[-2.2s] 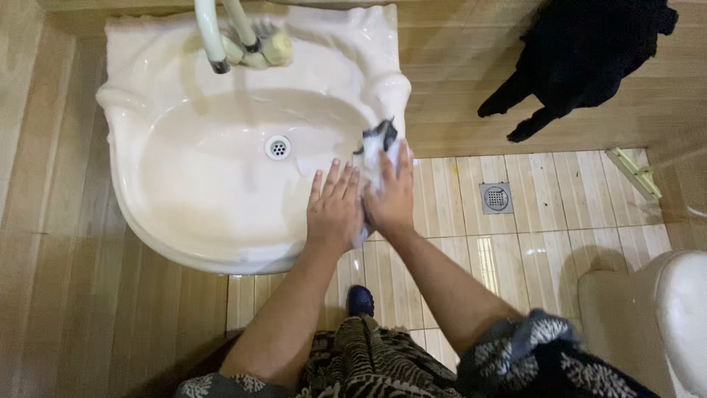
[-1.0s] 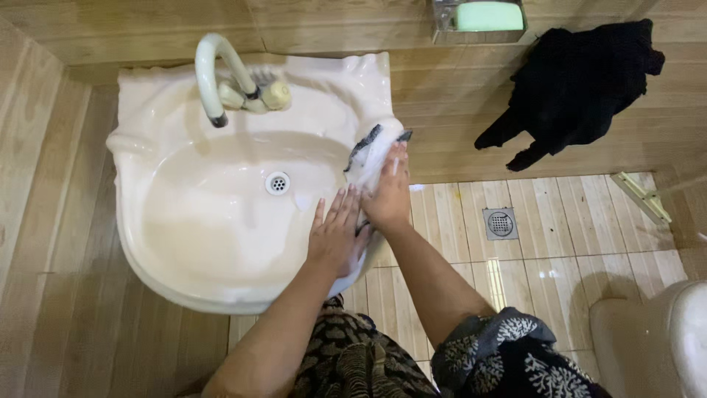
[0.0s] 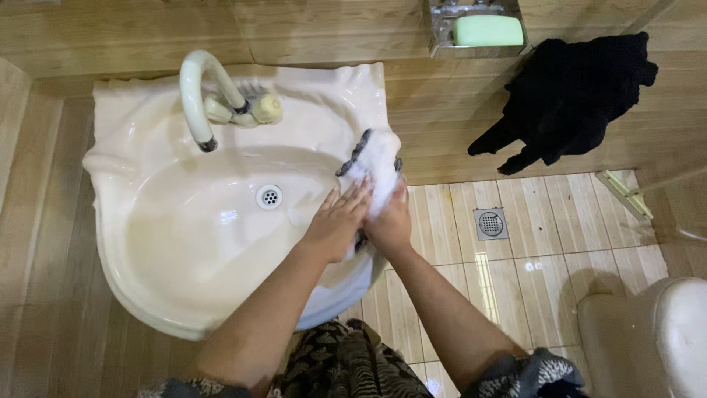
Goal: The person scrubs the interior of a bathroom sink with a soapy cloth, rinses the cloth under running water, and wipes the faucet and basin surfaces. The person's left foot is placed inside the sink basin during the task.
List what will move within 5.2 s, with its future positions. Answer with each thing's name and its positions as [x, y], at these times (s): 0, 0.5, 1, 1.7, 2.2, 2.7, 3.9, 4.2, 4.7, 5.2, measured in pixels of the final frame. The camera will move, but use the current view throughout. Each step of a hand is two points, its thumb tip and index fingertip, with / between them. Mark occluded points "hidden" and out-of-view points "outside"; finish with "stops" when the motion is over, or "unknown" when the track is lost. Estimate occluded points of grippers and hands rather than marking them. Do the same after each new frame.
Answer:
soapy white and dark cloth: [373, 179] [371, 154] [373, 174] [377, 205] [373, 229] [358, 235] [308, 250] [317, 247] [248, 290] [349, 199]
left hand: [345, 228]/[369, 193] [355, 192]/[357, 148] [344, 213]/[361, 168] [337, 227]/[355, 187] [352, 279]/[356, 237] [341, 242]/[335, 217] [287, 272]/[282, 245] [289, 277]/[290, 262] [223, 279]/[216, 265] [298, 263]/[290, 247]
right hand: [359, 208]/[374, 171] [354, 173]/[413, 127] [366, 198]/[405, 163] [369, 220]/[407, 189] [360, 251]/[374, 224] [375, 237]/[389, 195] [325, 250]/[294, 226] [284, 244]/[318, 238] [242, 293]/[228, 275] [340, 224]/[336, 191]

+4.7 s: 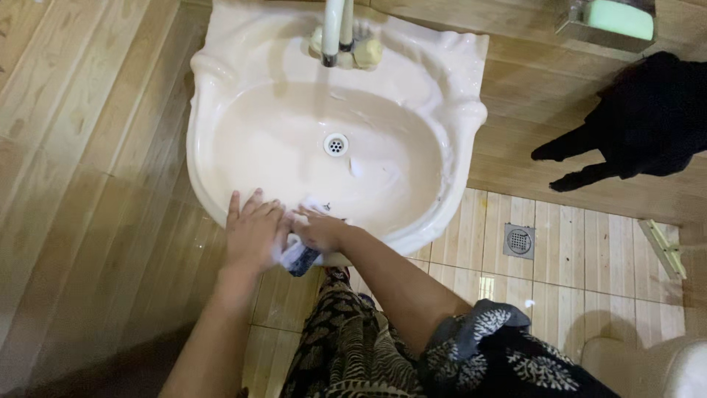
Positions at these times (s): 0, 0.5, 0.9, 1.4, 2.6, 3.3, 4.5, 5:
soapy white and dark cloth: [303, 237] [415, 180] [366, 214] [387, 202] [416, 180] [343, 233] [399, 219] [443, 150]
left hand: [292, 217]/[283, 204] [361, 223]/[351, 208] [328, 232]/[331, 213] [329, 225]/[325, 205] [340, 224]/[330, 203] [296, 211]/[287, 190] [343, 226]/[332, 208] [371, 228]/[365, 209]
right hand: [294, 239]/[281, 220] [400, 201]/[402, 170] [346, 224]/[348, 211] [369, 216]/[368, 192] [404, 202]/[400, 172] [341, 241]/[325, 233] [389, 230]/[383, 215] [437, 173]/[422, 134]

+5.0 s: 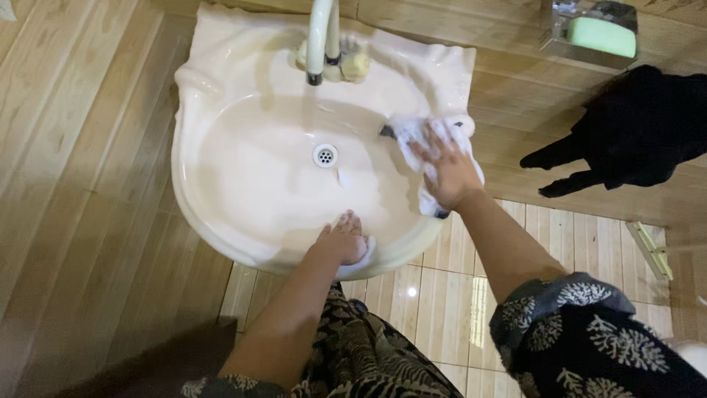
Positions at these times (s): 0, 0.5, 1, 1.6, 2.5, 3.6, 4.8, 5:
soapy white and dark cloth: [433, 157] [376, 232] [420, 194] [419, 189] [430, 160] [431, 160] [427, 168] [426, 169]
left hand: [365, 237]/[357, 218] [345, 235]/[341, 216] [344, 233]/[335, 214] [343, 231]/[332, 211] [344, 233]/[334, 210] [345, 224]/[331, 201] [344, 226]/[326, 203] [347, 227]/[325, 201]
right hand: [429, 179]/[412, 142] [364, 239]/[366, 219] [413, 207]/[407, 176] [403, 208]/[433, 164] [409, 180]/[441, 134] [412, 181]/[443, 133] [406, 189]/[436, 142] [409, 193]/[436, 144]

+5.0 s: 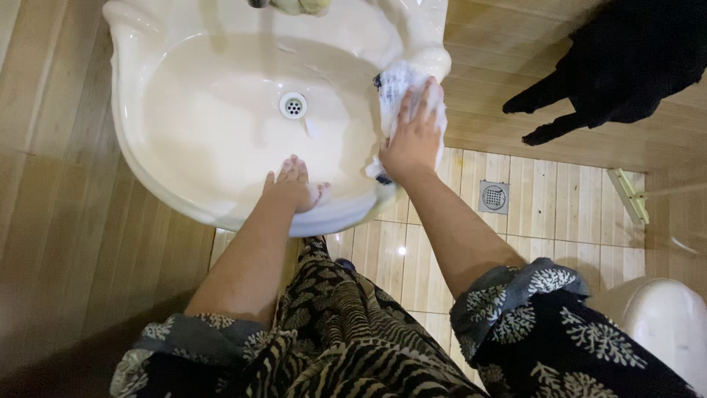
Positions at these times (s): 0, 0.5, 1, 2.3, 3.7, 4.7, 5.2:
soapy white and dark cloth: [405, 116] [388, 130] [351, 171] [361, 169] [348, 165] [347, 172] [384, 145]
left hand: [325, 187]/[301, 160] [326, 186]/[305, 165] [315, 185]/[308, 167] [318, 191]/[304, 172] [323, 192]/[306, 170] [311, 198]/[300, 172] [313, 194]/[301, 172]
right hand: [388, 145]/[415, 88] [374, 155]/[386, 105] [352, 183]/[355, 177] [345, 184]/[343, 160] [333, 187]/[325, 158] [341, 192]/[326, 169] [375, 158]/[368, 135]

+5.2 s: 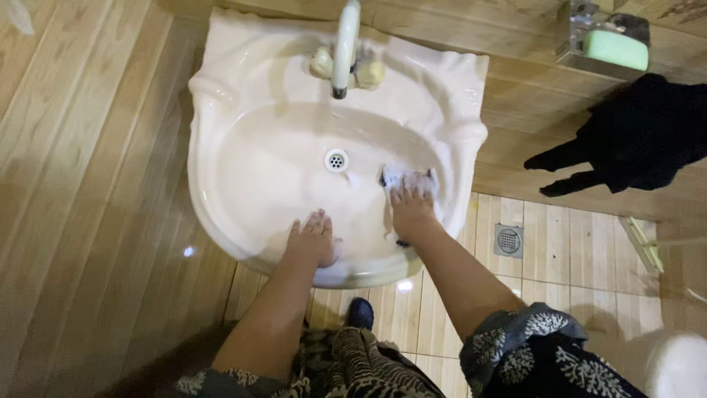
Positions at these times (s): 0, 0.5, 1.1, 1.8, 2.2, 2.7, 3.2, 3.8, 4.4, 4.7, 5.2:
soapy white and dark cloth: [408, 197] [376, 233] [377, 232] [398, 225] [353, 241] [402, 219] [384, 236] [354, 233] [415, 202] [355, 233] [382, 223]
left hand: [339, 240]/[328, 217] [326, 237]/[323, 211] [354, 255]/[354, 237] [324, 235]/[323, 209] [307, 232]/[308, 208] [304, 231]/[305, 207] [304, 232]/[305, 208] [302, 232]/[303, 207] [301, 230]/[300, 204] [294, 228]/[291, 201] [259, 204]/[254, 165]
right hand: [399, 209]/[393, 185] [365, 258]/[356, 226] [355, 245]/[360, 216] [368, 247]/[386, 207] [331, 250]/[339, 220] [369, 228]/[387, 199] [357, 255]/[362, 218] [330, 239]/[340, 217] [401, 213]/[400, 190] [334, 250]/[339, 226] [358, 237]/[364, 207]

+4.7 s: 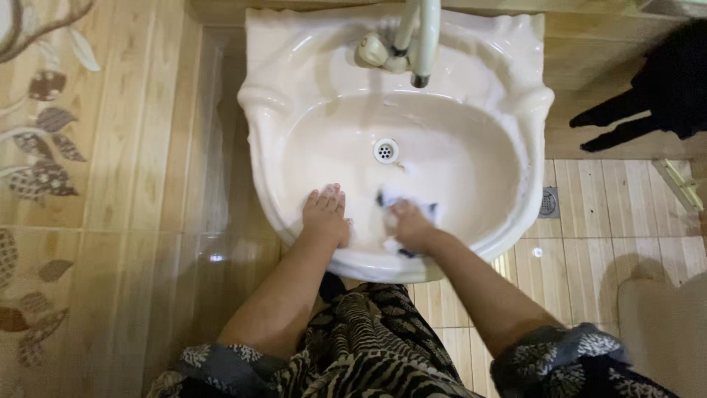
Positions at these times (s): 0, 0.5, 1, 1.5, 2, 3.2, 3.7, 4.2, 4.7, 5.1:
soapy white and dark cloth: [404, 219] [435, 208] [359, 216] [338, 209] [322, 189] [324, 205] [327, 201] [325, 185] [334, 160] [313, 173]
left hand: [348, 221]/[340, 194] [315, 201]/[305, 162] [312, 193]/[303, 160] [302, 176]/[300, 133] [295, 164]/[304, 125] [301, 151]/[312, 114] [302, 138]/[317, 106] [305, 130]/[318, 102] [306, 130]/[319, 102] [310, 127]/[317, 101]
right hand: [385, 238]/[386, 213] [412, 224]/[413, 192] [361, 240]/[336, 225] [346, 237]/[316, 217] [312, 214]/[304, 180] [316, 219]/[303, 198] [320, 218]/[308, 191] [320, 205]/[311, 172] [330, 170]/[317, 144] [301, 180]/[302, 146]

